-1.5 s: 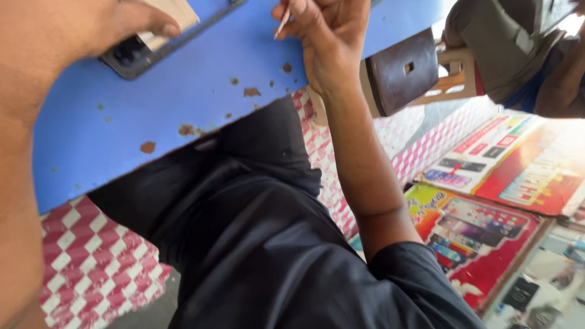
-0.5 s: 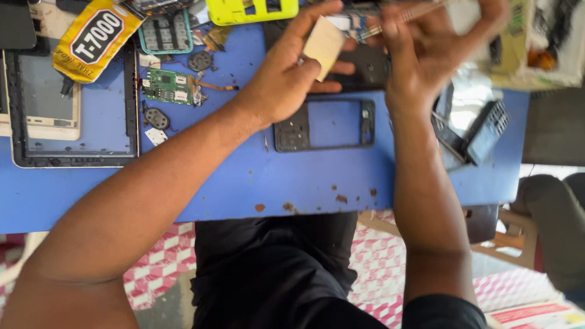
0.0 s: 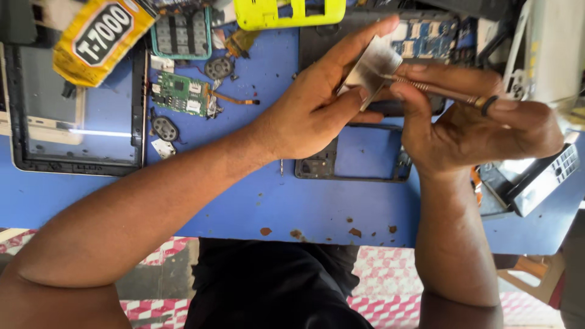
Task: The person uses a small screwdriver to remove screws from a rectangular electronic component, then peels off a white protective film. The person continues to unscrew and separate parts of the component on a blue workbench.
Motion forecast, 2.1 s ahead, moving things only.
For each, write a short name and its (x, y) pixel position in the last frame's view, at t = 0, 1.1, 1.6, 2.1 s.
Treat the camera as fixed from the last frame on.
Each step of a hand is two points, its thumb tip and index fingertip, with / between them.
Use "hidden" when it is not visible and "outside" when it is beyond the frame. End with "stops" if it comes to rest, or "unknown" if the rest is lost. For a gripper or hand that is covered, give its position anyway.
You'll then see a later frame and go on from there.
small LCD screen with orange ribbon cable: (372, 69) (360, 66) (358, 64) (357, 61)
small copper-coloured screwdriver: (439, 91) (464, 50) (427, 36) (408, 44)
left hand: (360, 97)/(385, 20) (354, 96)/(356, 34) unknown
right hand: (407, 72)/(503, 91) (453, 51)/outside (448, 20)/outside (408, 49)/outside

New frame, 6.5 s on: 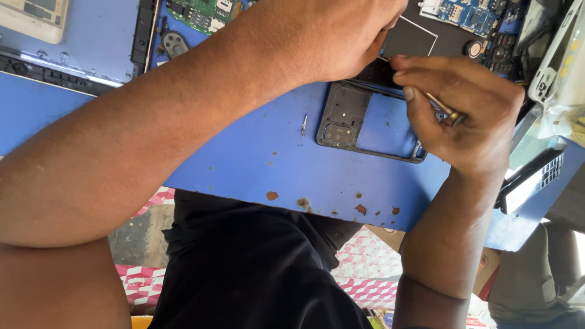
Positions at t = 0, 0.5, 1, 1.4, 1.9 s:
small LCD screen with orange ribbon cable: (408, 41) (412, 56) stops
small copper-coloured screwdriver: (426, 93) (396, 130) (396, 127) (399, 127) (411, 117)
left hand: (383, 20)/(373, 13) (377, 19)/(377, 18) (380, 29)/(370, 31) (384, 29)/(375, 32) (378, 12)/(360, 28)
right hand: (410, 82)/(408, 76) (391, 97)/(379, 89) (393, 93)/(379, 82) (393, 94)/(382, 82) (399, 88)/(392, 81)

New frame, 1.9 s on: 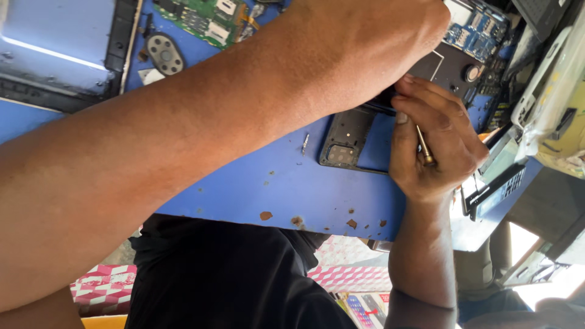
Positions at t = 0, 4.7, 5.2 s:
small copper-coloured screwdriver: (418, 133) (442, 88) (453, 77)
right hand: (407, 100)/(402, 93) (434, 81)/(430, 66) (444, 73)/(436, 59)

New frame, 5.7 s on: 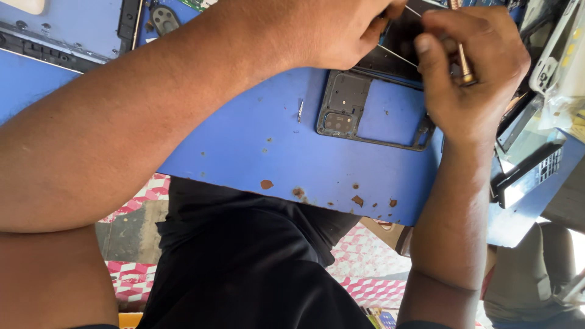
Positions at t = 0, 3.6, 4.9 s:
small LCD screen with orange ribbon cable: (405, 35) (429, 24) (432, 35)
small copper-coloured screwdriver: (460, 46) (489, 41) (490, 36)
left hand: (382, 25)/(377, 14) outside/(389, 9) (416, 4)/(403, 13)
right hand: (432, 47)/(432, 27) (458, 24)/(473, 10) (471, 29)/(472, 23)

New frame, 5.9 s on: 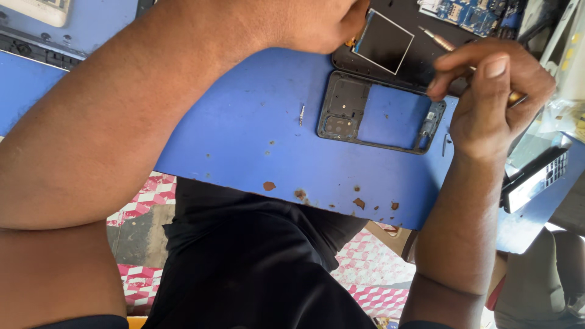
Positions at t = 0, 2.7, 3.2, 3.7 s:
small LCD screen with orange ribbon cable: hidden hidden (388, 40) (403, 27)
small copper-coloured screwdriver: (468, 62) (409, 81) (400, 81) (411, 83)
right hand: (476, 52)/(473, 38) (395, 70)/(385, 61) (390, 69)/(383, 60) (408, 73)/(398, 59)

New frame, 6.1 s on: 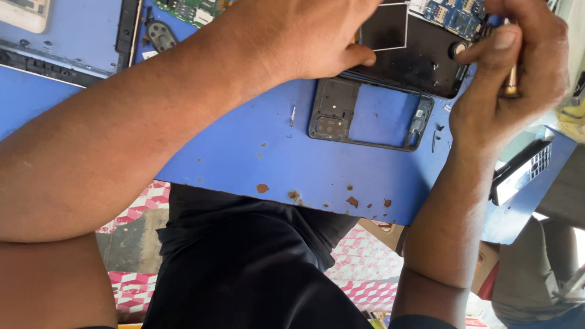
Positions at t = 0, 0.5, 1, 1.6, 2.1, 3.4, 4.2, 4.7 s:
small LCD screen with orange ribbon cable: hidden (417, 35) (449, 11) (449, 16) (453, 13) (435, 9) outside outside
small copper-coloured screwdriver: (511, 57) (476, 62) (484, 63) (472, 69) (487, 78) (464, 86) (476, 71) (488, 61)
white protective film: hidden hidden hidden hidden hidden hidden outside (474, 7)
right hand: (500, 35)/(501, 6) (461, 40)/(454, 27) (461, 42)/(452, 32) (458, 46)/(444, 39) (471, 46)/(449, 51) (462, 54)/(462, 37) (474, 34)/(484, 16) (486, 31)/(490, 21)

